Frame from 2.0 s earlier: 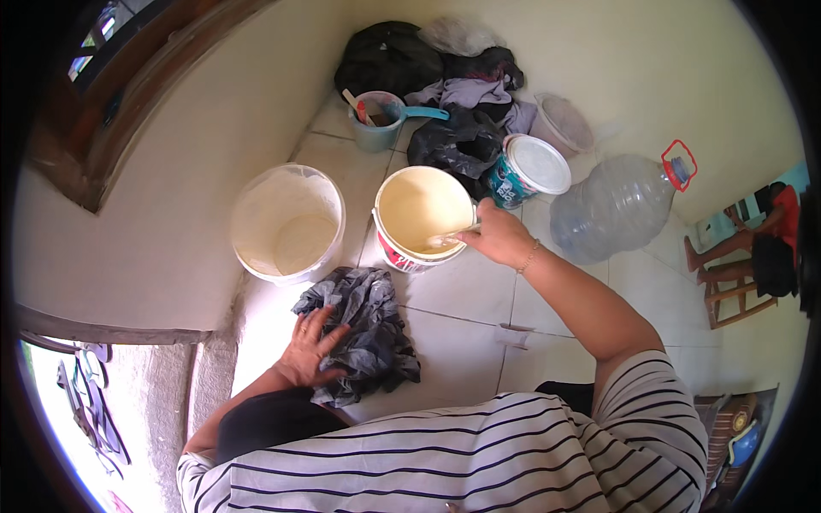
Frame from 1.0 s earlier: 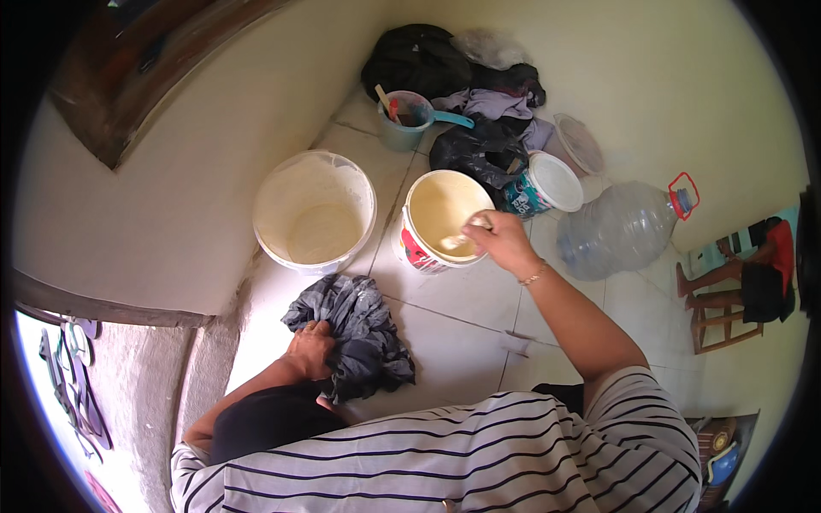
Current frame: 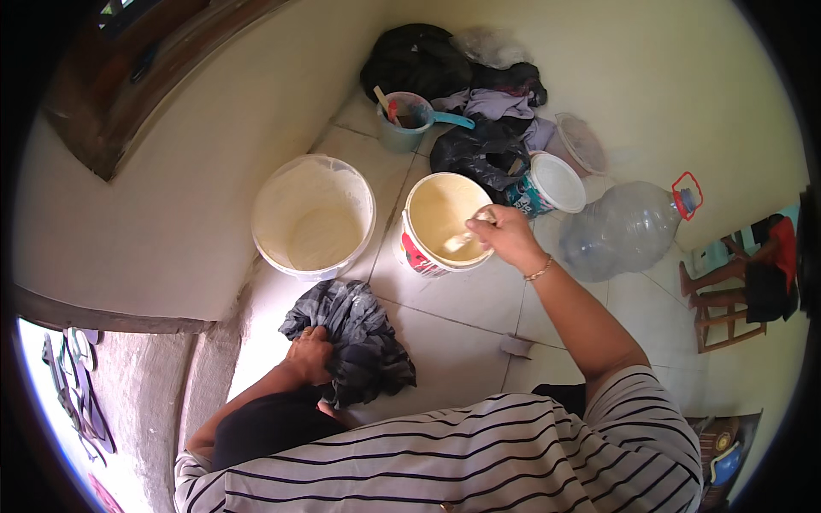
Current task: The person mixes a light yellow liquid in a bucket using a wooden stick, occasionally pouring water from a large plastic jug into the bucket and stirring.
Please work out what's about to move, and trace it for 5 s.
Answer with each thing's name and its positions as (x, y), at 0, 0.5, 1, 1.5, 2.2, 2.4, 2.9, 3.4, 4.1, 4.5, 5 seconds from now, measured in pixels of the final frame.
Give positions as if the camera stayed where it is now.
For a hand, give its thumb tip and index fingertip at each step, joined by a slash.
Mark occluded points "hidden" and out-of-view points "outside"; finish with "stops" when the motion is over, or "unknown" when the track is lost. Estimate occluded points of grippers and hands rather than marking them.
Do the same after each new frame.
paint-coated wooden stirring stick: (468, 232) (464, 233) (458, 228) (477, 242) (474, 243) (469, 206) (466, 205) (464, 205) (452, 238) (445, 223) (444, 230)
right hand: (469, 227)/(473, 228) (466, 228)/(466, 229) (460, 228)/(463, 226) (488, 235)/(490, 226) (484, 232)/(485, 233) (483, 206)/(484, 206) (482, 205)/(483, 206) (477, 206)/(479, 206) (461, 228)/(461, 227) (462, 219)/(460, 218) (458, 230)/(453, 227)

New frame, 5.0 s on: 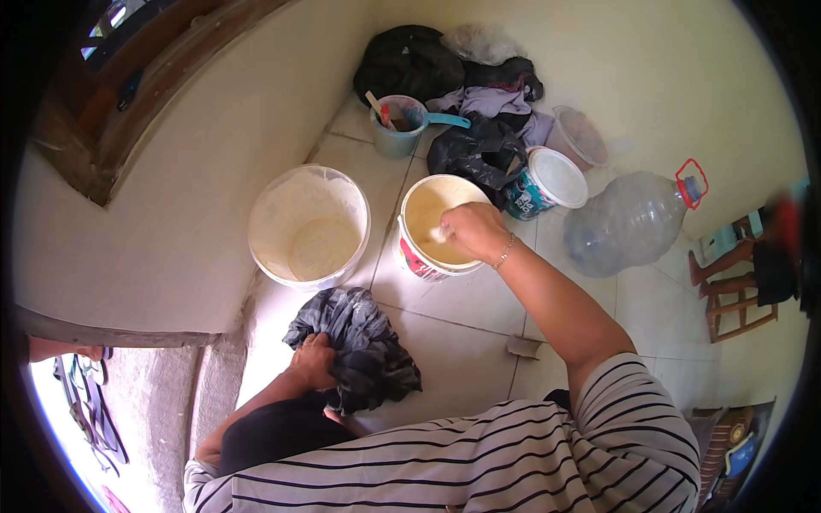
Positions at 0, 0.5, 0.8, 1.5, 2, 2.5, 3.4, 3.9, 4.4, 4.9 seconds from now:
paint-coated wooden stirring stick: (440, 233) (440, 231) (472, 215) (440, 231) (448, 236) (458, 245) (450, 241) (444, 242) (452, 243) (465, 244)
right hand: (455, 233)/(449, 230) (452, 230)/(446, 228) (486, 208)/(487, 208) (451, 229)/(448, 227) (464, 227)/(462, 227) (467, 229)/(460, 229) (461, 235)/(456, 235) (451, 231)/(449, 231) (463, 234)/(462, 235) (469, 231)/(464, 231)

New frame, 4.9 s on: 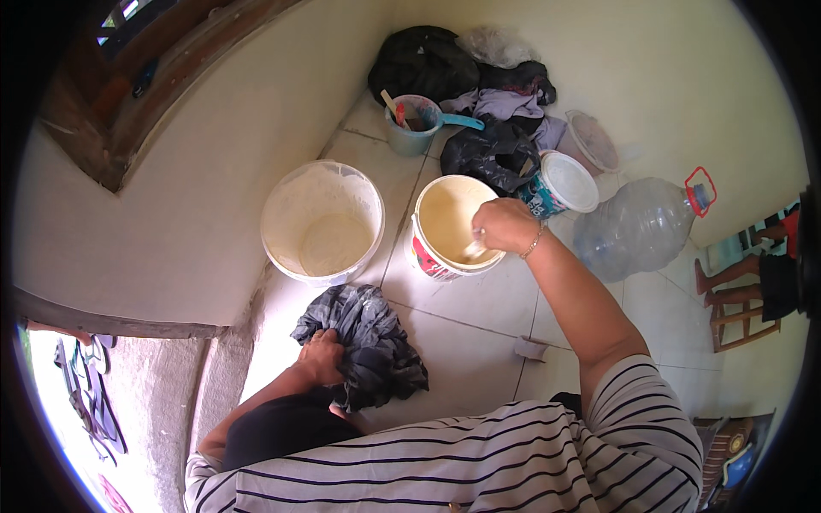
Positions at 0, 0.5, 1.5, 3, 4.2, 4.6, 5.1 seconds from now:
paint-coated wooden stirring stick: (477, 245) (492, 206) (494, 244) (507, 243) (507, 246) (514, 226) (468, 248)
right hand: (482, 232)/(477, 232) (531, 207)/(523, 203) (527, 255)/(526, 247) (537, 251)/(537, 253) (544, 266)/(538, 253) (541, 232)/(542, 229) (480, 241)/(479, 240)

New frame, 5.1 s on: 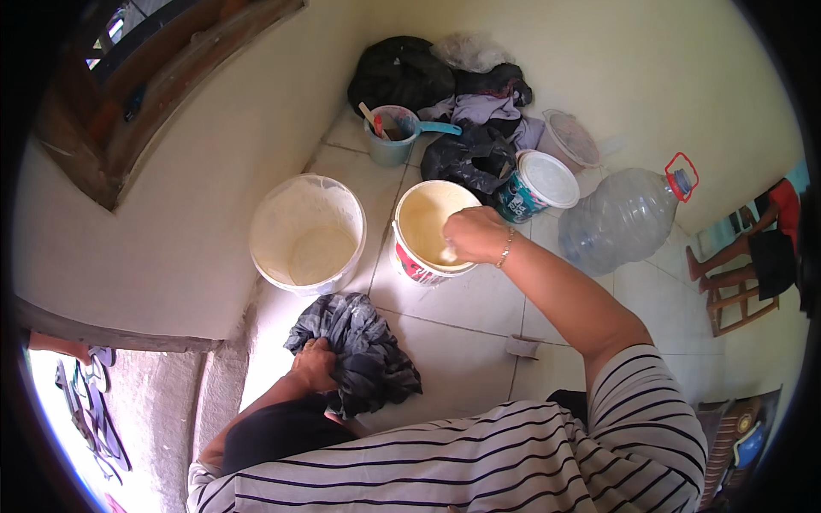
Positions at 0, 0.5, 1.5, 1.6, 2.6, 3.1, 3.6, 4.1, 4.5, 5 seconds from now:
paint-coated wooden stirring stick: (450, 251) (456, 252) (467, 233) (466, 228) (482, 244) (492, 245) (489, 248) (480, 234) (485, 251) (483, 227)
right hand: (461, 243)/(461, 242) (468, 241)/(469, 238) (478, 222)/(481, 221) (476, 219)/(479, 218) (516, 243)/(514, 240) (521, 238)/(521, 234) (517, 243)/(517, 236) (514, 244)/(515, 239) (514, 247)/(513, 242) (528, 258)/(517, 242)

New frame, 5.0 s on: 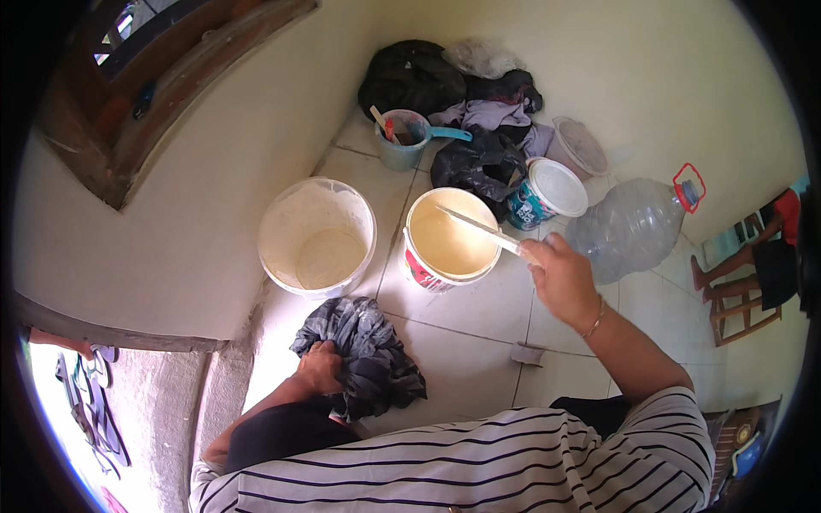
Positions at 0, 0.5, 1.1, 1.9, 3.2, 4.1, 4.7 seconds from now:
paint-coated wooden stirring stick: (493, 235) (497, 264) (496, 238) (495, 255) (486, 271) stops
translucent paint-stained bucket: (318, 239) (318, 239) (318, 239) (318, 239) (325, 235) (393, 222) (325, 232)
left hand: (341, 389)/(336, 373) (340, 388)/(335, 372) (341, 388)/(336, 374) (338, 386)/(335, 374) (301, 272)/(306, 260) (294, 313)/(298, 260) (267, 295)/(272, 259)
right hand: (536, 267)/(526, 251) (533, 271)/(523, 264) (548, 260)/(545, 258) (531, 283)/(533, 277) (523, 294)/(529, 284) stops

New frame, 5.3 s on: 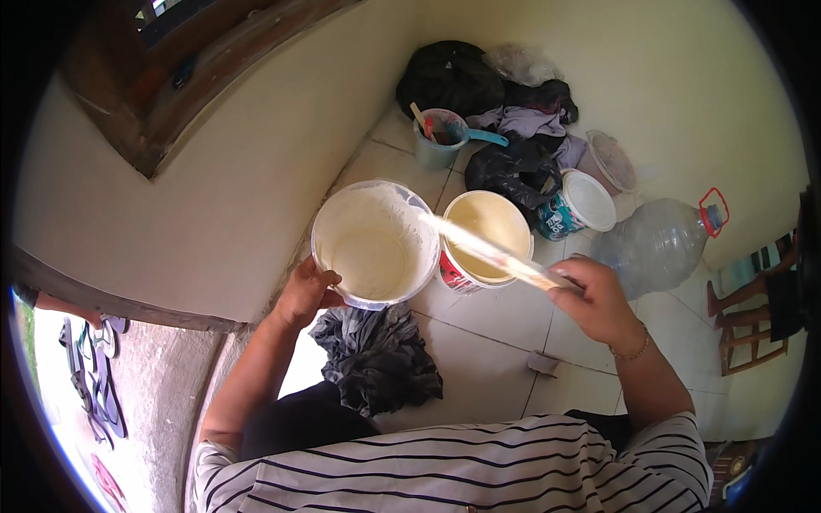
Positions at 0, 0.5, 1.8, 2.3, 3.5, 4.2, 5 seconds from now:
paint-coated wooden stirring stick: (496, 255) (387, 241) (366, 263) (366, 263) hidden hidden hidden
white paint bucket with red label: (486, 241) (486, 241) (486, 241) (486, 234) (489, 263) (484, 243) (476, 234)
translucent paint-stained bucket: (376, 245) (364, 236) (343, 210) stops
left hand: (335, 278)/(337, 251) (336, 269)/(336, 257) (450, 346)/(450, 323) (484, 284)/(484, 279) (545, 186)/(526, 205) (544, 146)/(506, 162) (500, 133)/(461, 155)
right hand: (549, 292)/(546, 277) (409, 252)/(407, 244) (530, 281)/(522, 290) (517, 304)/(515, 307) (533, 269)/(493, 283) (551, 236)/(527, 239) (550, 204)/(530, 211)

